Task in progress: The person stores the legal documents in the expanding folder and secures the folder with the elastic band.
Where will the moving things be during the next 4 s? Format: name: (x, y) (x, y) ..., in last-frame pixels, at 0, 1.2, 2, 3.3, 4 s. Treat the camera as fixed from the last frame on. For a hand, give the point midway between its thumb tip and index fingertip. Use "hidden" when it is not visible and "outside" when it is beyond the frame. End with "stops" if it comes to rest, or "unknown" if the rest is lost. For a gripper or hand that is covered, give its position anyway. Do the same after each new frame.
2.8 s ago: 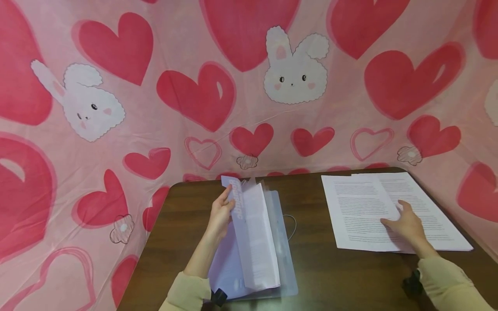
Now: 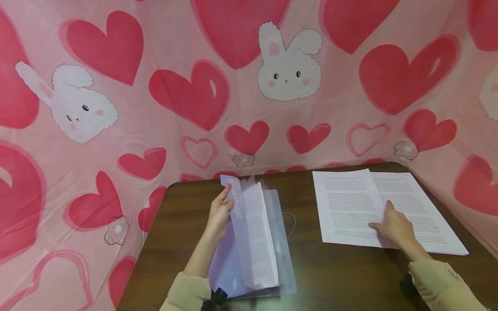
stack of printed documents: (350, 207) (329, 231) (329, 235) (330, 240) (345, 229)
right hand: (384, 217) (364, 231) (352, 231) (354, 235) (376, 231)

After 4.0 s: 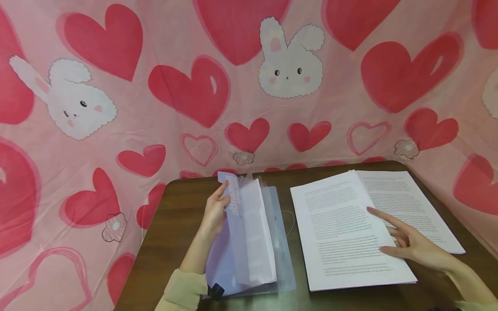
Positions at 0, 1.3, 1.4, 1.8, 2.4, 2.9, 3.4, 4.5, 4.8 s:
stack of printed documents: (345, 227) (308, 226) (307, 226) (296, 231) (295, 228) (280, 232) (269, 234) (263, 237) (263, 237)
right hand: (377, 230) (329, 219) (327, 220) (319, 226) (317, 225) (301, 231) (286, 235) (268, 243) (269, 245)

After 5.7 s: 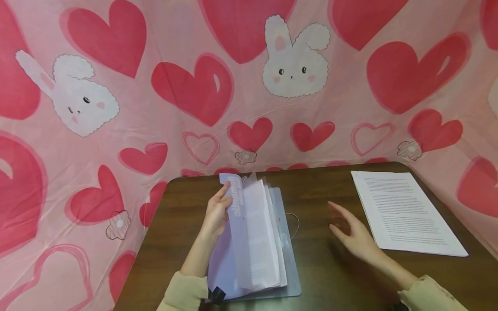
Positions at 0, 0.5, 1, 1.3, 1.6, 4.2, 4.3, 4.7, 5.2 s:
stack of printed documents: (404, 211) (404, 211) (404, 211) (404, 211) (403, 212) hidden hidden (383, 205) (377, 206)
right hand: (331, 216) (379, 206) (415, 207) (424, 208) (425, 210) unknown

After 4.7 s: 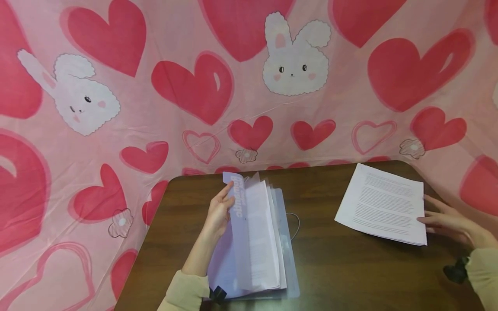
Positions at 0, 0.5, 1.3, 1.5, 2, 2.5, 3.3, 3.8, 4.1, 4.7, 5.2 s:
stack of printed documents: (384, 204) (378, 204) (372, 208) (367, 209) (356, 215) (352, 222) (330, 236) (321, 234) (316, 230) (316, 239) (308, 241)
left hand: (233, 191) (232, 191) (232, 189) (231, 190) (229, 189) (229, 189) stops
right hand: (426, 207) (413, 205) (409, 207) (405, 209) (396, 213) (393, 218) (365, 228) (352, 224) (349, 221) (348, 228) (336, 225)

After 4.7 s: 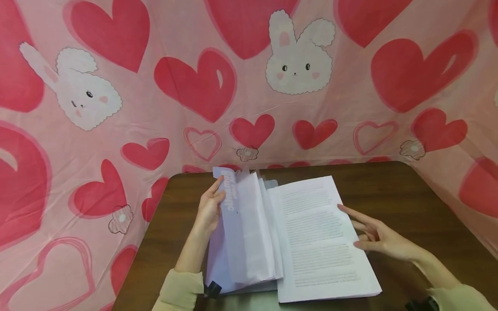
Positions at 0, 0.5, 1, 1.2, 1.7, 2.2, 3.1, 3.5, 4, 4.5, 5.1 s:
lavender expanding folder: (246, 236) (246, 238) (247, 238) (247, 240) (248, 239) (248, 239) (253, 239) (256, 239) (261, 241) (263, 243) (264, 247)
stack of printed documents: (317, 238) (309, 239) (303, 231) (298, 232) (297, 228) (300, 225) (288, 231) (283, 235) (283, 237) (288, 240) hidden
left hand: (224, 185) (227, 187) (227, 187) (229, 187) (230, 187) (230, 186) (231, 187) (232, 188) (235, 189) (241, 192) (255, 196)
right hand: (348, 227) (336, 224) (333, 218) (328, 220) (327, 220) (327, 217) (314, 225) (304, 229) (298, 233) (295, 238) (303, 240)

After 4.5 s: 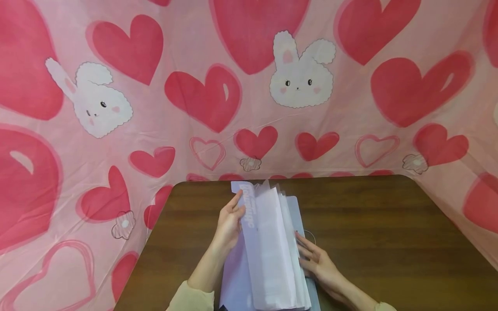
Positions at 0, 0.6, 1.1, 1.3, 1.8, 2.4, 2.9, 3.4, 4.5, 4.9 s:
left hand: (243, 200) (257, 204) (280, 215) (288, 221) (292, 232) (290, 237) (291, 244) (270, 249) (240, 251) (240, 251)
right hand: (297, 248) (304, 250) (316, 254) (317, 256) (316, 257) (313, 255) (313, 256) (313, 255) (314, 246) (306, 246)

